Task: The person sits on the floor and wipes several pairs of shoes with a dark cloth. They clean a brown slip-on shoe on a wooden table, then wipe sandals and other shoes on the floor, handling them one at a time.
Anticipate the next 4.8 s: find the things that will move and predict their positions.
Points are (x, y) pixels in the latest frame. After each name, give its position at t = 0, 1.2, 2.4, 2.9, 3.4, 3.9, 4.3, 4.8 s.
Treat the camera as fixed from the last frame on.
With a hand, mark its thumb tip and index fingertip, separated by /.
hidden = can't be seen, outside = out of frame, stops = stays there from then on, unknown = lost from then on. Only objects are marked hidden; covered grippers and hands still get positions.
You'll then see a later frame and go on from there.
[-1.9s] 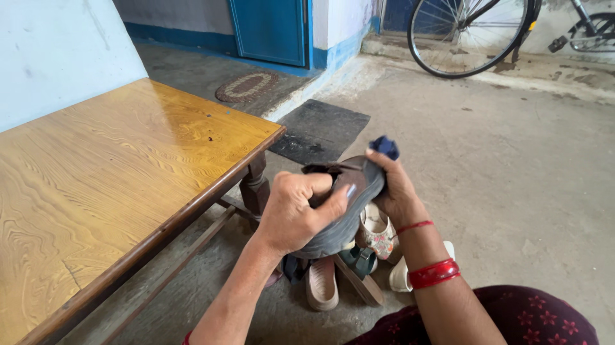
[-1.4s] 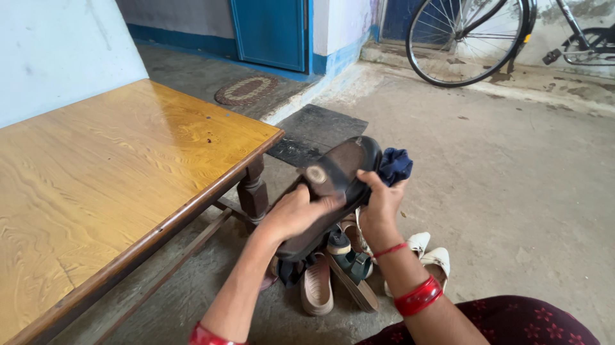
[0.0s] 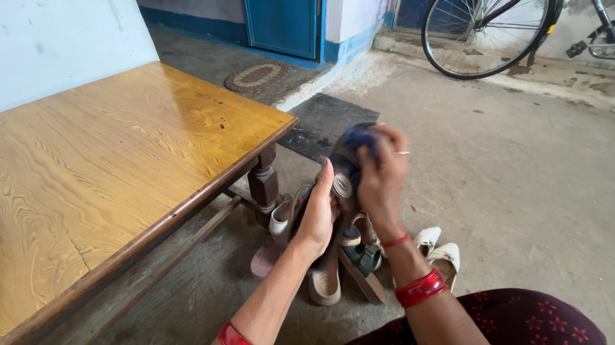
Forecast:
brown slip-on shoe: (336, 196) (301, 204) (144, 156) (67, 181) (46, 180) stops
dark blue cloth: (361, 142) (360, 149) (372, 184) (369, 186) (382, 217) (354, 244) (353, 220) (366, 207)
black sandal with pink strap: hidden hidden (341, 233) (341, 233) (341, 233) (340, 220) (352, 205) (344, 198)
black sandal with pink strap: (298, 255) (298, 255) (298, 255) (298, 255) (298, 255) (312, 232) (306, 243) (296, 251)
left hand: (323, 166)/(356, 172) (337, 222)/(341, 225) (163, 153)/(157, 151) (85, 188)/(40, 166) (314, 184)/(301, 167) (325, 210)/(315, 195) (326, 213)/(316, 201) (329, 206)/(314, 201)
right hand: (366, 147)/(366, 137) (366, 149)/(372, 140) (379, 166)/(369, 170) (376, 167)/(365, 175) (386, 200)/(380, 206) (356, 232)/(351, 234) (358, 219)/(363, 210) (365, 202)/(369, 198)

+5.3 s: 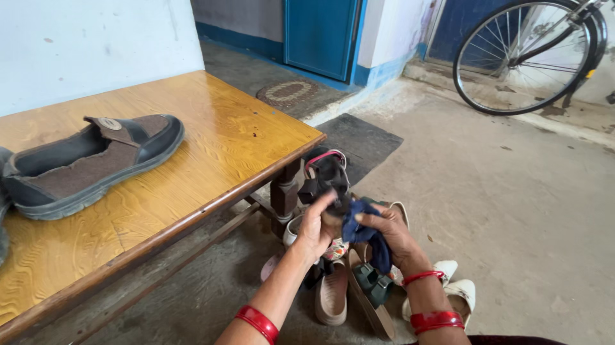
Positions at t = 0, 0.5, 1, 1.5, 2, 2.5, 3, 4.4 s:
dark blue cloth: (365, 228) (384, 208) (333, 209) (314, 209) (349, 250) (347, 252) (331, 248) (363, 211)
black sandal with pink strap: (329, 187) (348, 171) (345, 170) (318, 162) (353, 181) (349, 185) (343, 172) (334, 168)
left hand: (331, 192)/(345, 197) (316, 176)/(351, 180) (306, 180)/(343, 192) (279, 171)/(318, 173) (327, 175)/(347, 166) (328, 187)/(339, 171) (321, 172)/(336, 152) (351, 189)/(325, 175)
right hand: (360, 216)/(354, 210) (388, 199)/(395, 194) (342, 208)/(336, 197) (320, 218)/(320, 204) (361, 202)/(360, 194) (357, 193)/(364, 196) (341, 209)/(342, 192) (385, 197)/(362, 193)

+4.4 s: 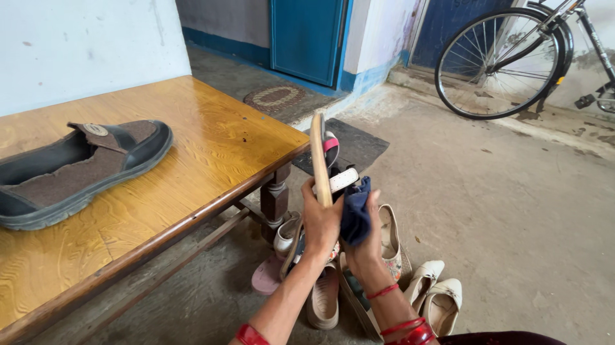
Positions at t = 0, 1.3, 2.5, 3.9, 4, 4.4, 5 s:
dark blue cloth: (356, 213) (385, 186) (451, 144) (380, 175) (360, 194) (397, 193) (424, 182)
black sandal with pink strap: (329, 171) (362, 191) (383, 178) (333, 184) (317, 182) (354, 180) (368, 213)
left hand: (344, 192)/(317, 178) (340, 228)/(347, 181) (355, 207)/(374, 161) (333, 176)/(325, 162) (312, 159)/(303, 149) (348, 178)/(344, 175) (367, 214)/(372, 204)
right hand: (377, 199)/(354, 195) (372, 187)/(384, 174) (440, 129)/(441, 133) (361, 175)/(361, 167) (342, 198)/(343, 183) (375, 194)/(373, 187) (411, 179)/(420, 177)

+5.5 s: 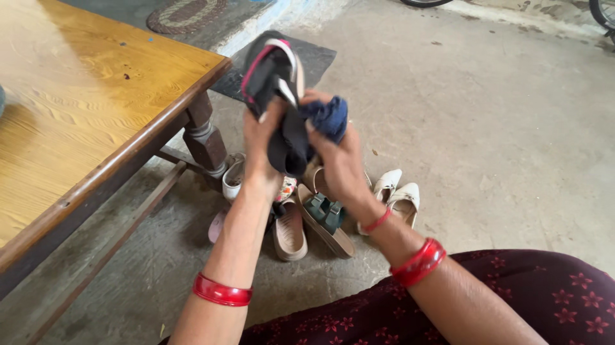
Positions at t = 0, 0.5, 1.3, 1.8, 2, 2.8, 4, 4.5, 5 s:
dark blue cloth: (327, 117) (363, 87) (348, 101) (401, 83) (339, 103) (323, 110) (292, 113) (265, 139) (275, 146)
black sandal with pink strap: (281, 103) (305, 102) (298, 116) (332, 140) (290, 124) (282, 125) (283, 140) (246, 134) (259, 138)
left hand: (286, 97)/(293, 90) (295, 96)/(302, 87) (288, 109)/(297, 98) (323, 133)/(332, 122) (280, 113)/(299, 107) (264, 99)/(269, 87) (248, 107)/(290, 105) (202, 97)/(250, 101) (220, 98)/(264, 107)
right hand: (312, 126)/(311, 105) (338, 92)/(337, 71) (329, 99)/(328, 92) (385, 71)/(391, 65) (325, 105)/(327, 98) (310, 112)/(313, 98) (293, 130)/(285, 71) (269, 151)/(251, 120) (280, 160)/(252, 129)

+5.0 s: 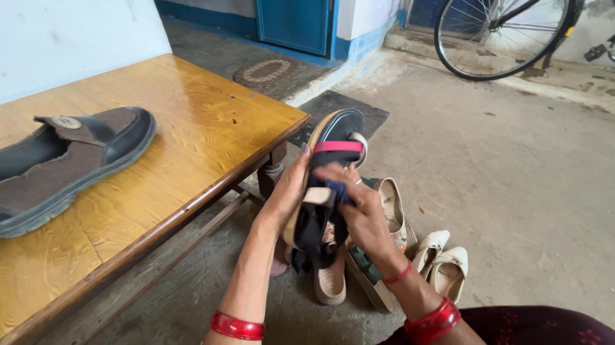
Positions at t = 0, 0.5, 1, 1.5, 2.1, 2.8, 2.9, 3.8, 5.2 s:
dark blue cloth: (338, 192) (352, 180) (342, 194) (333, 202) (322, 186) (335, 186) (364, 174) (381, 183) (385, 163)
black sandal with pink strap: (325, 184) (328, 181) (319, 187) (314, 188) (297, 146) (304, 140) (339, 155) (321, 155) (340, 195)
left hand: (303, 151)/(331, 160) (311, 148)/(331, 150) (299, 149)/(323, 155) (295, 150)/(318, 157) (305, 145)/(290, 135) (314, 149)/(303, 136) (338, 162)/(330, 141) (290, 141)/(325, 137) (310, 156)/(327, 157)
right hand: (341, 204)/(322, 176) (359, 185)/(353, 156) (349, 205)/(330, 183) (338, 212)/(317, 204) (319, 199)/(319, 183) (330, 185)/(331, 174) (349, 172)/(350, 164) (390, 158)/(380, 156) (380, 158)/(382, 142)

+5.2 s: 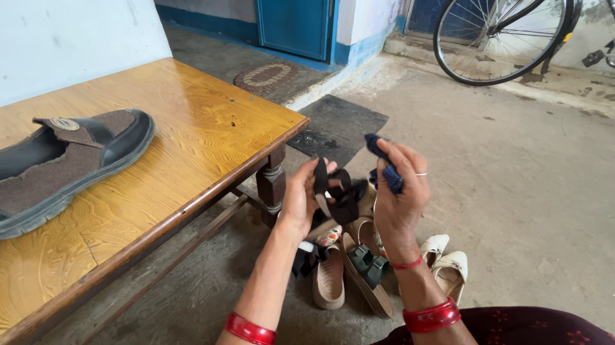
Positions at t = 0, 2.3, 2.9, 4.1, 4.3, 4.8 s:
dark blue cloth: (386, 168) hidden (362, 254) (357, 263) (361, 262) (355, 261)
black sandal with pink strap: (341, 199) (358, 268) (361, 282) (363, 286) (365, 285) (357, 287)
left hand: (312, 160)/(328, 161) (345, 221)/(365, 231) (350, 236)/(372, 248) (350, 242)/(372, 256) (351, 240)/(372, 256) (349, 236)/(364, 247)

